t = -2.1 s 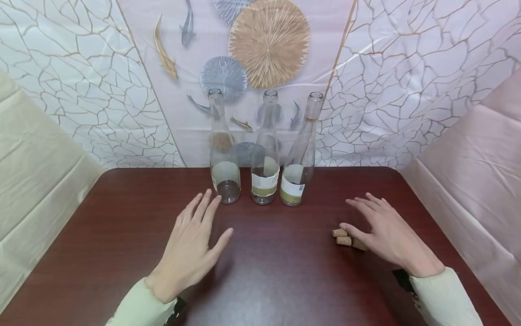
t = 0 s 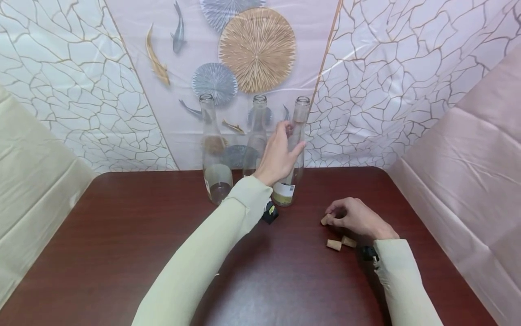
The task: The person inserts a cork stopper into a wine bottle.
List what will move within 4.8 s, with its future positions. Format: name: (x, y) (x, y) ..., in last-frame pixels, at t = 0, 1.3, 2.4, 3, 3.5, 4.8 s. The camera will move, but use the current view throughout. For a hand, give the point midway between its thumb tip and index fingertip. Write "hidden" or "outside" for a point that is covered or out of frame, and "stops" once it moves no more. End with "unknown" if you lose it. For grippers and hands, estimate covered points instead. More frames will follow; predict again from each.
clear glass wine bottle: (292, 158) (283, 176) (265, 200) stops
tan cork stopper: (326, 219) (328, 217) (321, 224) (319, 213) (321, 194) (302, 150)
left hand: (304, 133) (300, 151) (278, 175) (275, 176) stops
right hand: (332, 218) (331, 218) (326, 227) (324, 218) (327, 199) (313, 153)

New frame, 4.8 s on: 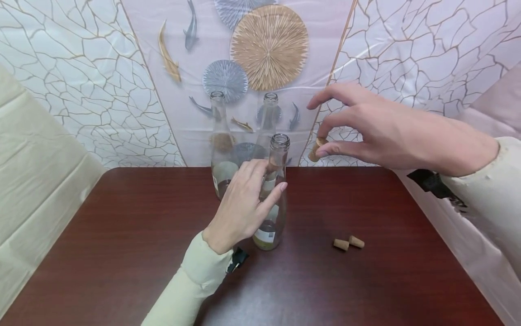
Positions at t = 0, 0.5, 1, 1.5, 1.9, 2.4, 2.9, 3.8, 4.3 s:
clear glass wine bottle: (273, 199) (272, 199) (272, 199) (272, 199) (273, 199) (272, 200) (273, 200) (266, 199) (231, 193)
tan cork stopper: (317, 149) (299, 135) (284, 130) (281, 134) (281, 134) (280, 135) (283, 135) (270, 136) (224, 126)
left hand: (284, 176) (285, 175) (286, 177) (286, 177) (286, 176) (287, 175) (287, 176) (278, 178) (242, 168)
right hand: (327, 153) (308, 138) (295, 132) (288, 137) (284, 137) (284, 138) (305, 141) (335, 216) (340, 231)

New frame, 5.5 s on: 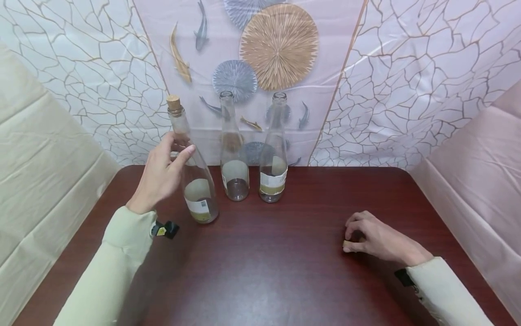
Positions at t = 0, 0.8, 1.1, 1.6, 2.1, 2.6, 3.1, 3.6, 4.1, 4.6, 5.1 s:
clear glass wine bottle: (192, 170) (182, 156) stops
clear glass wine bottle: (274, 153) (274, 153) (274, 153) (274, 153) (274, 153) (274, 153) (275, 154) (276, 157) (273, 165) (275, 181) (279, 201)
tan cork stopper: (174, 104) (162, 95) stops
tan cork stopper: (348, 244) (348, 244) (348, 244) (348, 244) (350, 237) (350, 237) (351, 235) (352, 232) (352, 229) (348, 221) (348, 211)
left hand: (197, 142) (186, 130) (186, 130) (187, 118) (263, 132) (283, 129) (285, 129) (286, 134) (285, 143) (285, 158) (292, 178)
right hand: (350, 245) (351, 242) (355, 243) (357, 243) (357, 237) (353, 237) (355, 235) (355, 234) (356, 229) (352, 223) (351, 214)

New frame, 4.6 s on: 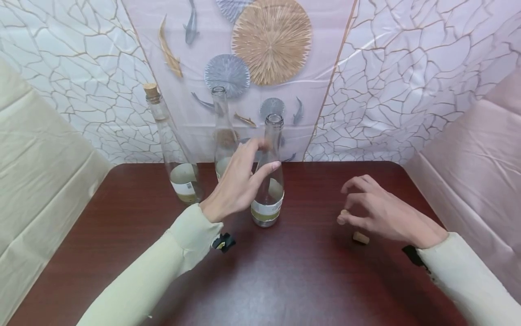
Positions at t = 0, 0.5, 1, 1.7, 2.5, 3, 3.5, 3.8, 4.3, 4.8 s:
clear glass wine bottle: (269, 177) (273, 198) (274, 203) stops
tan cork stopper: (343, 216) (342, 206) (329, 185) (322, 154) (289, 136) (282, 138) stops
left hand: (279, 155) (286, 175) (287, 181) stops
right hand: (347, 218) (345, 209) (335, 189) (331, 159) (299, 138) (289, 137) (283, 139) (278, 133) (297, 134) (345, 165)

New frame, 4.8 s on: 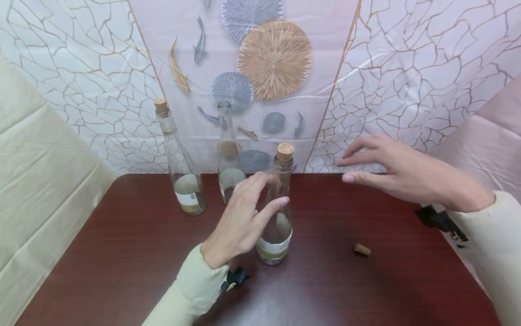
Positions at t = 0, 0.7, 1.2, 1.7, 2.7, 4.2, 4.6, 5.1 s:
clear glass wine bottle: (277, 214) (241, 208) (202, 199) (176, 196) (160, 192) (156, 186) stops
tan cork stopper: (285, 152) (236, 143) (184, 135) (149, 133) (127, 131) stops
tan cork stopper: (362, 250) (362, 250) (358, 245) (359, 245) (358, 245) (356, 250) (354, 249) (352, 242)
left hand: (289, 194) (250, 186) (206, 176) (175, 170) (155, 168) (239, 138) (241, 139) (243, 144)
right hand: (344, 176) (359, 236) (359, 247) (360, 246) (361, 247) (361, 250) (359, 249) (358, 245)

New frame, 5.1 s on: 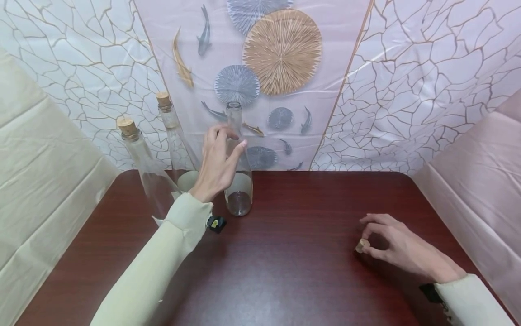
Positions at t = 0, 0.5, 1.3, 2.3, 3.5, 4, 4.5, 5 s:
clear glass wine bottle: (238, 166) (247, 178) (275, 205) stops
tan cork stopper: (362, 245) (356, 235) (346, 213) (321, 156) (283, 141) stops
left hand: (248, 141) (260, 155) (290, 183) (289, 184) stops
right hand: (366, 246) (361, 238) (352, 218) (331, 158) (293, 144) (290, 147) (285, 149) (288, 146)

